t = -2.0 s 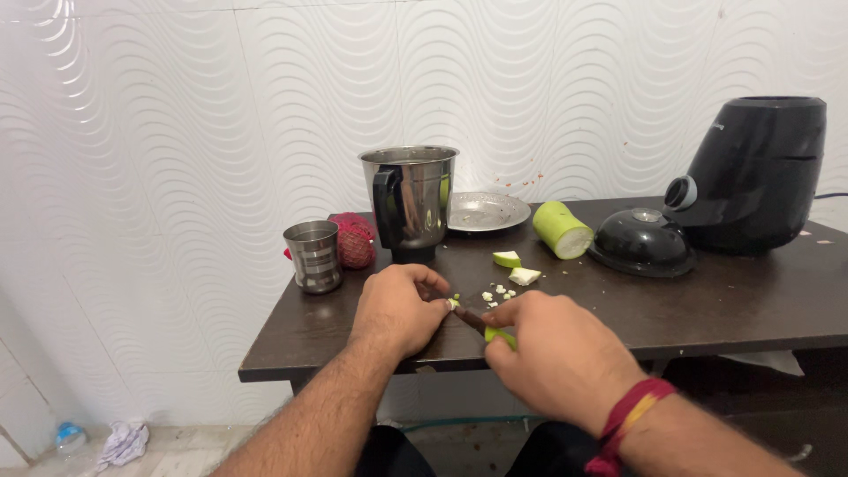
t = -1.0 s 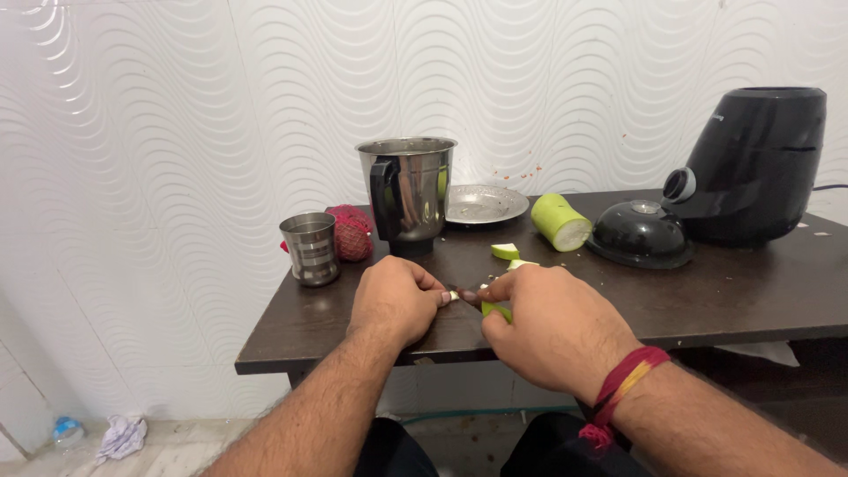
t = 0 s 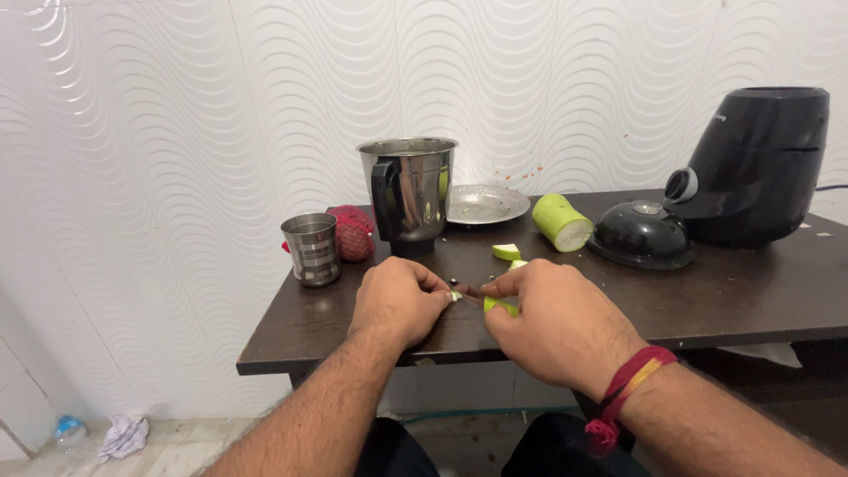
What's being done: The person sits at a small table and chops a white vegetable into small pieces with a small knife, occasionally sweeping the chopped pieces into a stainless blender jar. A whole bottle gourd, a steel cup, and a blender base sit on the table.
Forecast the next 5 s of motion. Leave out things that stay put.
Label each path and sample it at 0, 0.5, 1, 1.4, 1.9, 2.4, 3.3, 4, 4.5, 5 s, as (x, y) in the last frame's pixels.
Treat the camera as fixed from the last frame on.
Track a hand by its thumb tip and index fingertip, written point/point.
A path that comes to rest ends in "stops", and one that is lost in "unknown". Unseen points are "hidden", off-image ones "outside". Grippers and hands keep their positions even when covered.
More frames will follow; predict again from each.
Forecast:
small knife with green handle: (484, 302) (488, 304) (486, 317) (498, 302) (487, 305) (489, 315) (448, 305) (495, 303) (486, 310) (478, 313)
small piece of bottle gourd: (454, 295) (455, 294) (455, 294) (456, 293) (397, 302) (411, 296) (432, 299) stops
left hand: (449, 299)/(442, 300) (448, 301)/(449, 294) (446, 299)/(449, 293) (445, 297)/(443, 293) (394, 274)/(415, 254) (418, 308)/(419, 281) (425, 302)/(422, 290) (437, 299)/(438, 283) (429, 298)/(421, 293) (427, 290)/(427, 280)
right hand: (490, 314)/(489, 293) (497, 317)/(496, 301) (500, 332)/(497, 318) (504, 312)/(506, 294) (491, 314)/(491, 291) (499, 326)/(499, 307) (450, 310)/(450, 296) (510, 315)/(503, 304) (495, 325)/(495, 306) (496, 329)/(489, 310)

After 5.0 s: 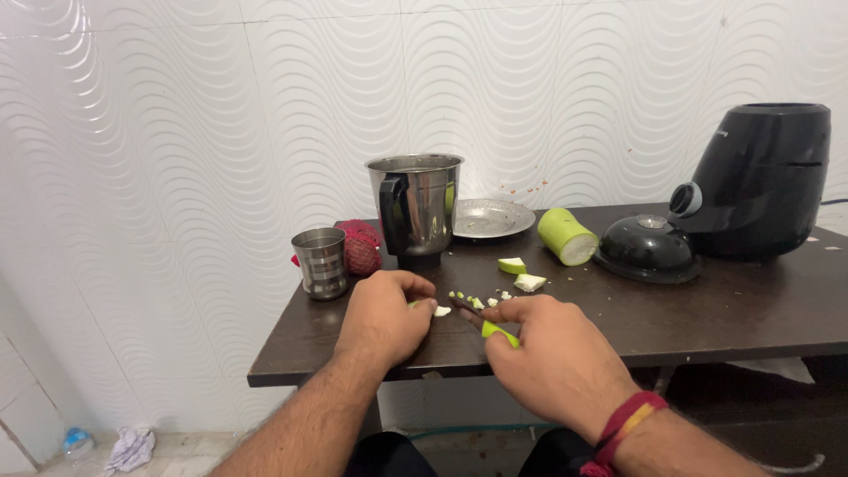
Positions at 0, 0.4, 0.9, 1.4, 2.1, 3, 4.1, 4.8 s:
small knife with green handle: (484, 326) (468, 327) (470, 320) (473, 332) (474, 319) (480, 340) (467, 330) (462, 345)
left hand: (433, 303)/(433, 293) (437, 312)/(429, 307) (431, 308)/(427, 307) (428, 310)/(427, 310) (433, 315)/(432, 307) (423, 300)/(431, 297) (432, 316)/(426, 305) (422, 306)/(417, 303)
right hand: (501, 342)/(494, 323) (476, 341)/(471, 326) (477, 332)/(480, 316) (476, 344)/(474, 328) (480, 328)/(486, 315) (503, 356)/(497, 341) (472, 344)/(470, 321) (470, 357)/(467, 334)

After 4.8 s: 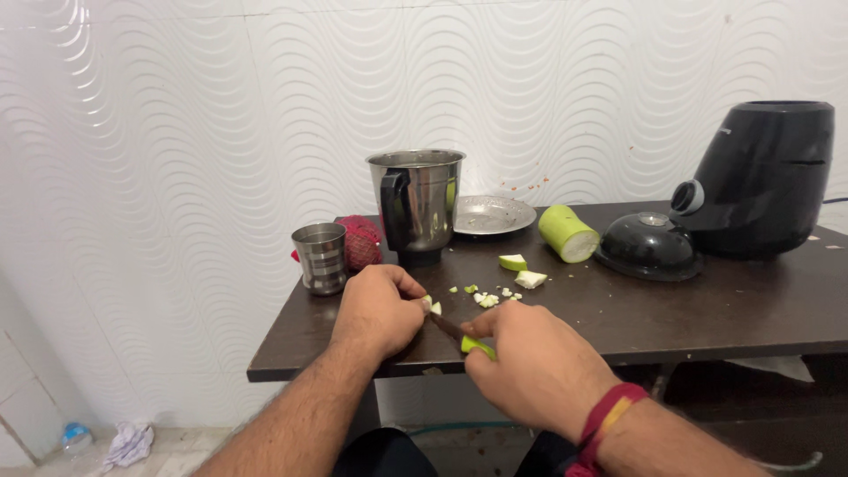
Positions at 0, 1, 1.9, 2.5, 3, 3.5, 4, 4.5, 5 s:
small knife with green handle: (464, 341) (463, 330) (467, 322) (499, 322) (489, 317) (478, 321) (485, 332) (487, 316) (481, 328)
small piece of bottle gourd: (432, 306) (438, 306) (434, 308) (444, 304) (448, 305) stops
left hand: (423, 302)/(418, 298) (437, 309)/(429, 305) (429, 307)/(422, 307) (429, 308)/(439, 289) (437, 305)/(429, 302) (436, 309)/(437, 305) (427, 307)/(439, 286) (442, 314)/(443, 306) (441, 311)/(443, 305)
right hand: (472, 353)/(469, 330) (472, 342)/(464, 321) (470, 337)/(467, 312) (504, 322)/(494, 318) (497, 328)/(494, 309) (488, 331)/(483, 314) (502, 341)/(497, 325) (499, 325)/(494, 307) (495, 342)/(482, 327)

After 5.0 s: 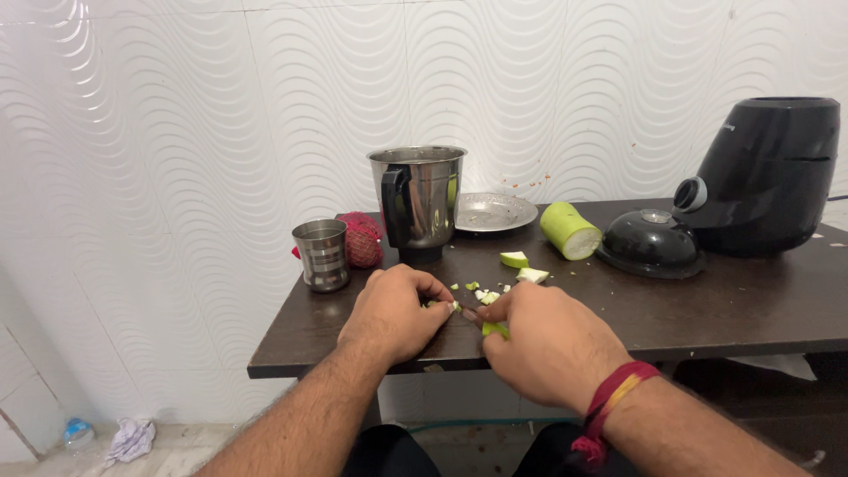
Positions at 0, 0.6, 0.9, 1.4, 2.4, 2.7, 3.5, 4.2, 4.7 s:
small knife with green handle: (484, 326) (481, 322) (484, 319) (493, 327) (514, 324) (498, 324) (495, 318) (519, 307) (509, 311)
small piece of bottle gourd: (453, 306) (413, 310) (413, 312) hidden hidden (457, 304) stops
left hand: (443, 308)/(445, 303) (402, 284)/(419, 264) (404, 295)/(420, 271) (426, 302)/(433, 285) (459, 307)/(463, 299) (450, 299)/(453, 293) (454, 305)/(447, 305) (451, 303)/(463, 282) (451, 301)/(452, 301)
right hand: (497, 339)/(485, 324) (498, 339)/(485, 317) (491, 335)/(487, 312) (507, 346)/(498, 325) (522, 339)/(518, 311) (510, 340)/(502, 313) (499, 325)/(499, 308) (533, 318)/(525, 301) (518, 324)/(515, 303)

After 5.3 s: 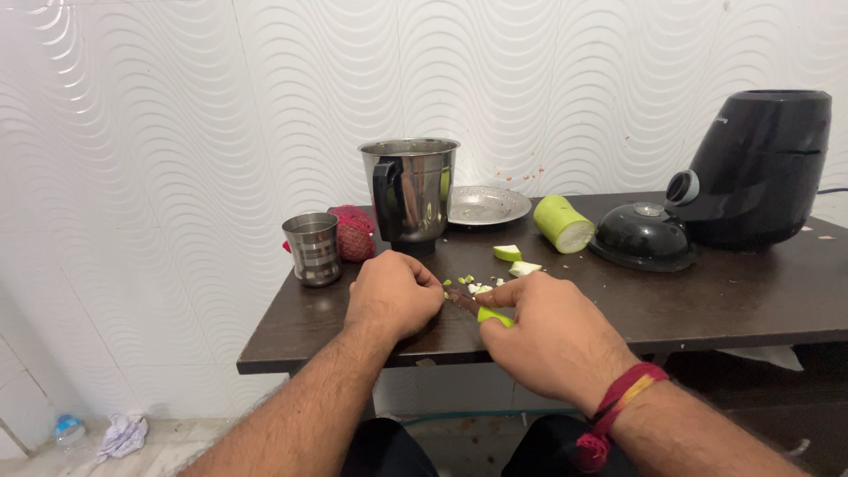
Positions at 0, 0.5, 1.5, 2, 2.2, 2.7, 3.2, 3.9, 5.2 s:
small knife with green handle: (480, 311) (479, 321) (488, 299) (494, 315) (504, 319) (502, 284) (488, 293) (512, 285) (483, 291)
left hand: (434, 292)/(432, 293) (436, 295)/(432, 295) (443, 296)/(438, 294) (445, 296)/(439, 295) (443, 297)/(440, 286) (438, 287)/(442, 288) (437, 291)/(435, 292) (444, 293)/(455, 282) (436, 290)/(427, 293)
right hand: (484, 320)/(484, 302) (490, 333)/(485, 317) (503, 319)/(483, 295) (509, 332)/(492, 303) (523, 336)/(508, 311) (514, 295)/(510, 276) (499, 303)/(491, 286) (531, 301)/(521, 285) (493, 301)/(492, 288)

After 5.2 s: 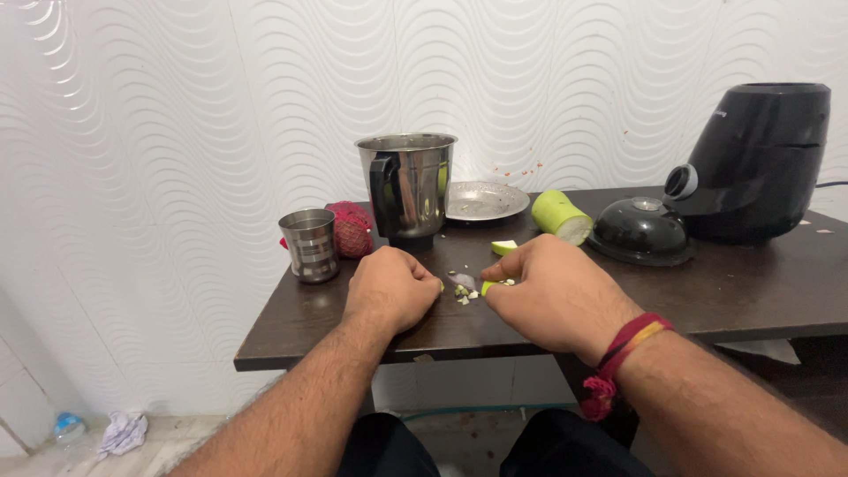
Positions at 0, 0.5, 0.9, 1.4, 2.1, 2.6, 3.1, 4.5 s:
small knife with green handle: (481, 286) (471, 293) (487, 312) (482, 306) (483, 306) (481, 311) (484, 326) (468, 311)
small piece of bottle gourd: (441, 285) (439, 285) (437, 284) (439, 299) (443, 299) (444, 298) (443, 299) (422, 301)
left hand: (434, 286)/(425, 289) (436, 290)/(428, 294) (433, 279)/(429, 281) (431, 304)/(428, 299) (435, 303)/(427, 302) (436, 300)/(430, 298) (436, 298)/(432, 297) (420, 306)/(416, 297)
right hand: (490, 296)/(490, 283) (480, 300)/(475, 286) (501, 323)/(493, 301) (488, 315)/(490, 297) (490, 317)/(490, 295) (495, 325)/(490, 305) (495, 337)/(483, 312) (480, 330)/(475, 295)

